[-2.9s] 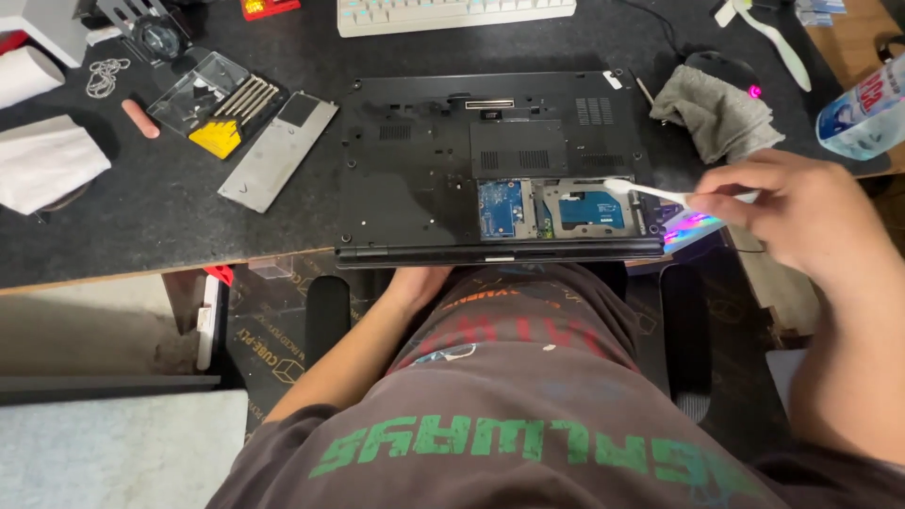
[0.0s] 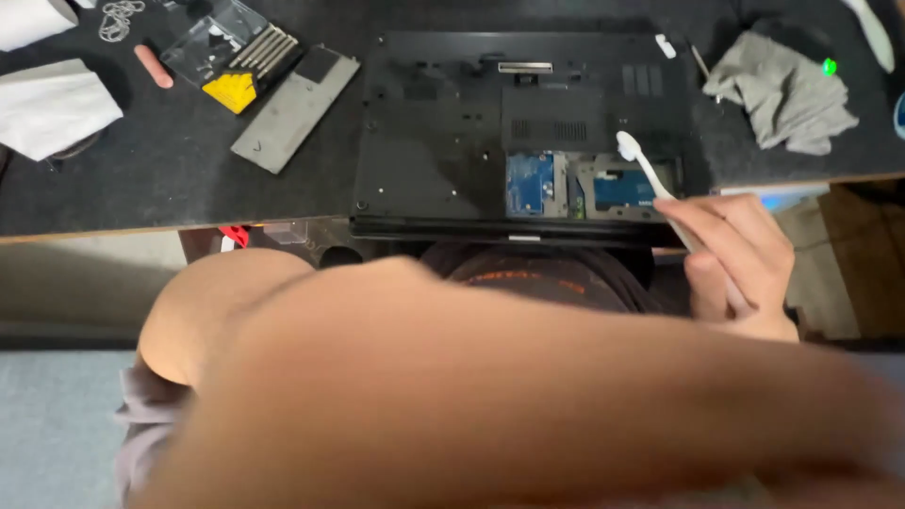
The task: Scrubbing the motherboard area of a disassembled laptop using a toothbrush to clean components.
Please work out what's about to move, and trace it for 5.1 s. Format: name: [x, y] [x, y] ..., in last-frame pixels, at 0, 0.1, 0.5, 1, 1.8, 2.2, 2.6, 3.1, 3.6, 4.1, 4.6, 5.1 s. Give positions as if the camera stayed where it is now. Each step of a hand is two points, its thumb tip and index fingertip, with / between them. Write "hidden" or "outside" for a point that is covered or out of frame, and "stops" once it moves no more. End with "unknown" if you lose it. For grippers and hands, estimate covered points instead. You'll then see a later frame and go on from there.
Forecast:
white and pink toothbrush: [682, 226] [679, 234] [704, 244] [732, 245] [719, 254] [749, 273] [741, 253] [769, 287] [706, 261] [723, 277] [717, 311] [700, 278]
right hand: [706, 256]/[664, 213] [705, 261]/[664, 209] [709, 241]/[679, 223] [747, 243]/[708, 247] [785, 281]/[701, 264] [780, 245]/[711, 249] [772, 240]/[715, 236] [786, 247]/[738, 235] [718, 247]/[693, 254] [741, 258]/[701, 266] [738, 288]/[694, 281] [708, 262]/[687, 265]

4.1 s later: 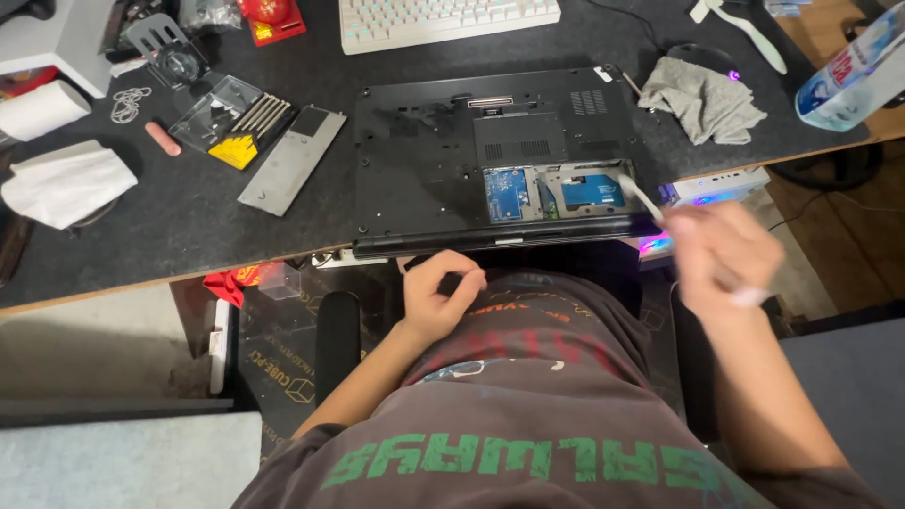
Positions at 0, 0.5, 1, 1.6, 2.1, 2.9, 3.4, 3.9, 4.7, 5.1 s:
white and pink toothbrush: [679, 238] [680, 268] [661, 243] [658, 234] [685, 236] [621, 239] [583, 238] [596, 234] [611, 235] [602, 235]
left hand: [472, 270]/[474, 274] [470, 259]/[489, 270] [412, 237]/[436, 214] [422, 232]/[437, 214] [423, 233]/[433, 209] [430, 231]/[422, 208] [429, 237]/[428, 220] [428, 237]/[429, 226] [432, 230]/[437, 220] [434, 235]/[436, 227]
right hand: [688, 217]/[660, 233] [692, 243]/[657, 247] [664, 227]/[648, 234] [660, 223]/[649, 226] [678, 218]/[662, 228] [609, 219]/[603, 227] [590, 227]/[581, 231] [591, 224]/[585, 227] [603, 219]/[596, 227] [592, 220]/[587, 231]

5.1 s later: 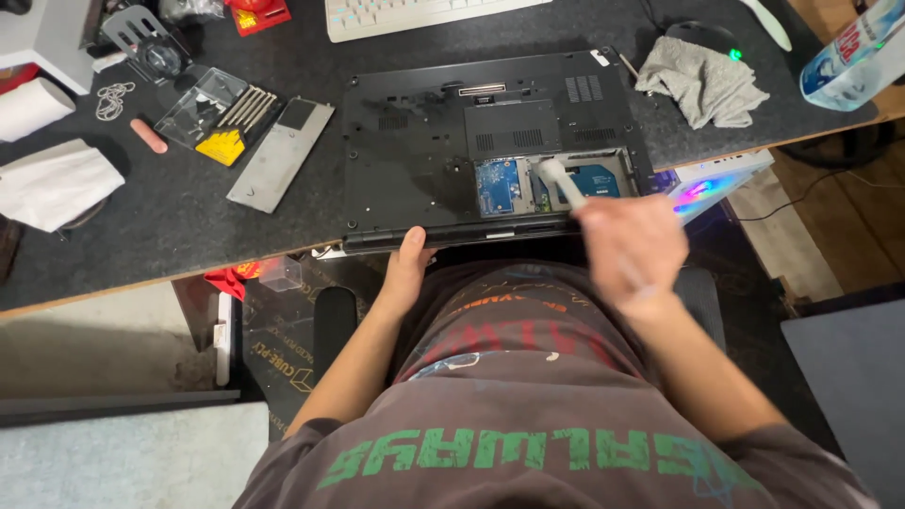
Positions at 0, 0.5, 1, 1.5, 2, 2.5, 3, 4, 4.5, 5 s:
white and pink toothbrush: [594, 228] [647, 222] [644, 220] [584, 231] [588, 234] [625, 220] [652, 222] [589, 232] [582, 230] [597, 228]
right hand: [584, 213]/[579, 223] [632, 211]/[619, 224] [617, 208]/[601, 214] [581, 217]/[574, 224] [584, 218]/[579, 225] [611, 214]/[601, 223] [628, 206]/[613, 216] [588, 214]/[577, 226] [589, 218]/[581, 230] [600, 211]/[589, 219]

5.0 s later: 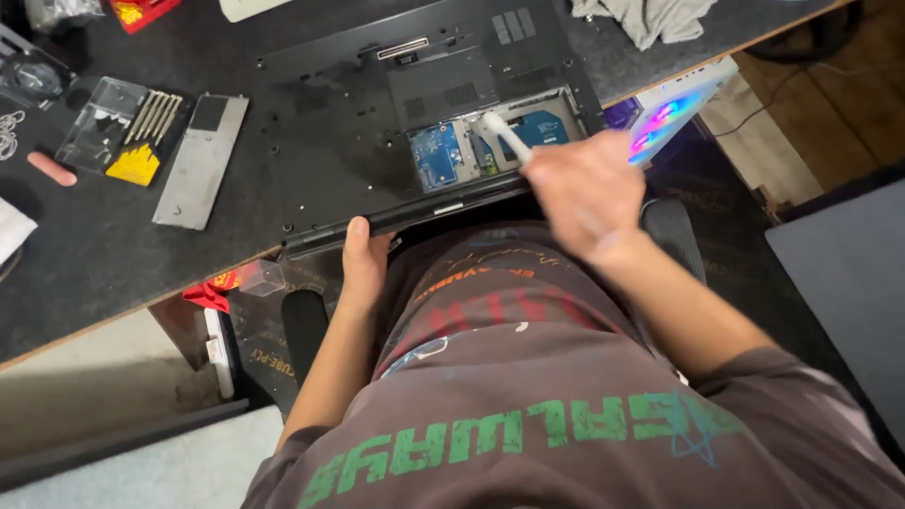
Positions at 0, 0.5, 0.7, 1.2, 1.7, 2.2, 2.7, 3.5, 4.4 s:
white and pink toothbrush: [546, 181] [593, 164] [591, 164] [627, 181] [640, 168] [652, 180] [608, 156] [645, 191] [603, 163]
left hand: [367, 207]/[392, 185] [366, 213]/[390, 191] [365, 213]/[390, 193] [361, 217]/[395, 198] [364, 217]/[405, 203] [365, 216]/[398, 197] [364, 218]/[398, 198] [369, 215]/[403, 203] [367, 215]/[397, 196]
right hand: [545, 162]/[537, 172] [582, 165]/[566, 167] [589, 151]/[577, 161] [618, 156]/[604, 180] [642, 140]/[615, 171] [643, 140]/[613, 161] [683, 190]/[601, 159] [651, 166]/[607, 184] [610, 155]/[617, 162]

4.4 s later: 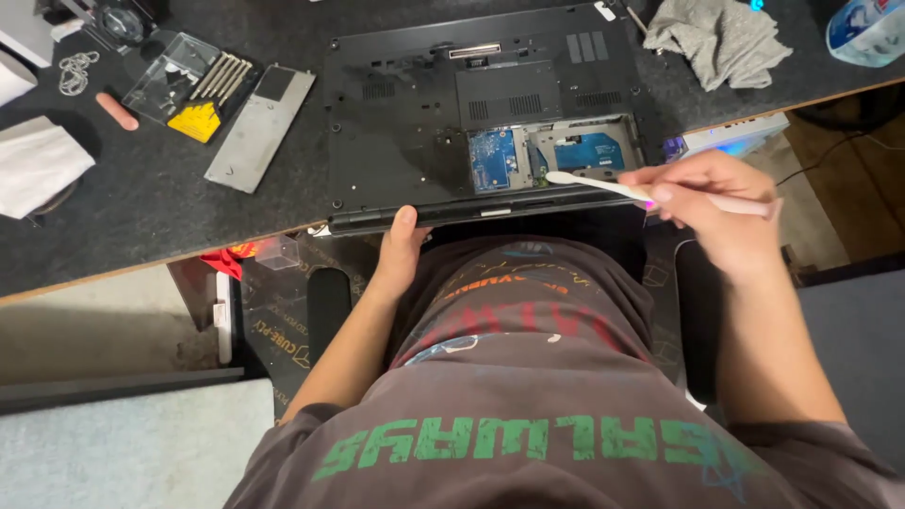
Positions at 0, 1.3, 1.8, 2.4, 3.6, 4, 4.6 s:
white and pink toothbrush: [658, 195] [889, 153] [792, 134] [553, 267] [787, 200] stops
left hand: [411, 209]/[440, 197] [407, 212]/[440, 190] [446, 226]/[479, 237] [508, 239]/[524, 233] [174, 109]/[187, 110] [129, 92]/[139, 84] [187, 91]/[182, 113]
right hand: [666, 189]/[672, 196] outside/[904, 88] [734, 96]/[758, 96] [521, 253]/[521, 242] [726, 162]/[719, 161] [774, 155]/[758, 153] [844, 134]/[820, 153]

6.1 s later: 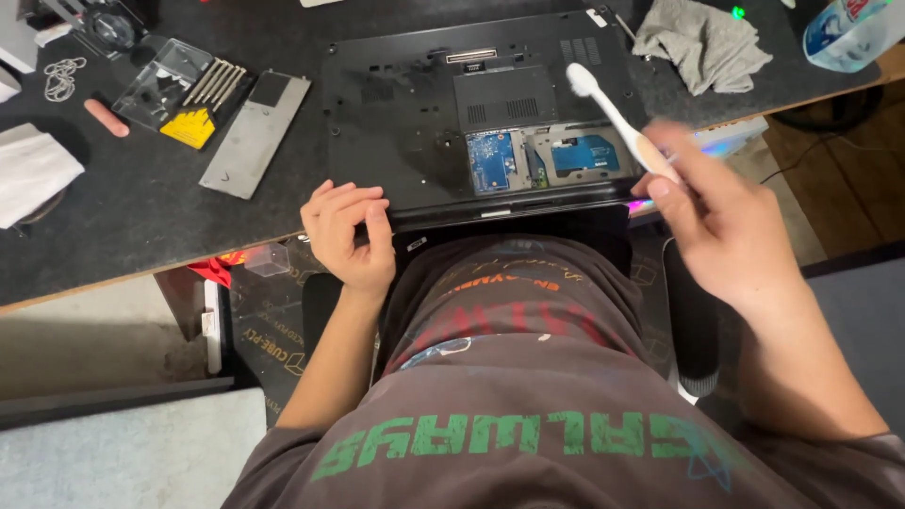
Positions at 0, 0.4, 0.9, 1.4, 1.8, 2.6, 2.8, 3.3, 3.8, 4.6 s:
white and pink toothbrush: [648, 153] [597, 199] [572, 151] [587, 168] [560, 193] [543, 225] [568, 230] [563, 209] [563, 218] [582, 196]
left hand: [371, 203]/[385, 210] [365, 203]/[382, 210] [368, 204]/[384, 211] [413, 232]/[423, 239] [418, 239]/[428, 242] [433, 270]/[440, 268] [474, 278]/[483, 289] [483, 233]/[480, 226] [467, 206]/[448, 190] [452, 216]/[429, 200]
right hand: [653, 190]/[676, 111] [606, 200]/[590, 181] [583, 166]/[569, 143] [594, 194]/[577, 158] [564, 321]/[551, 203] [544, 250]/[529, 214] [548, 253]/[539, 218] [565, 215]/[544, 196] [556, 231]/[540, 212] [580, 203]/[558, 188]

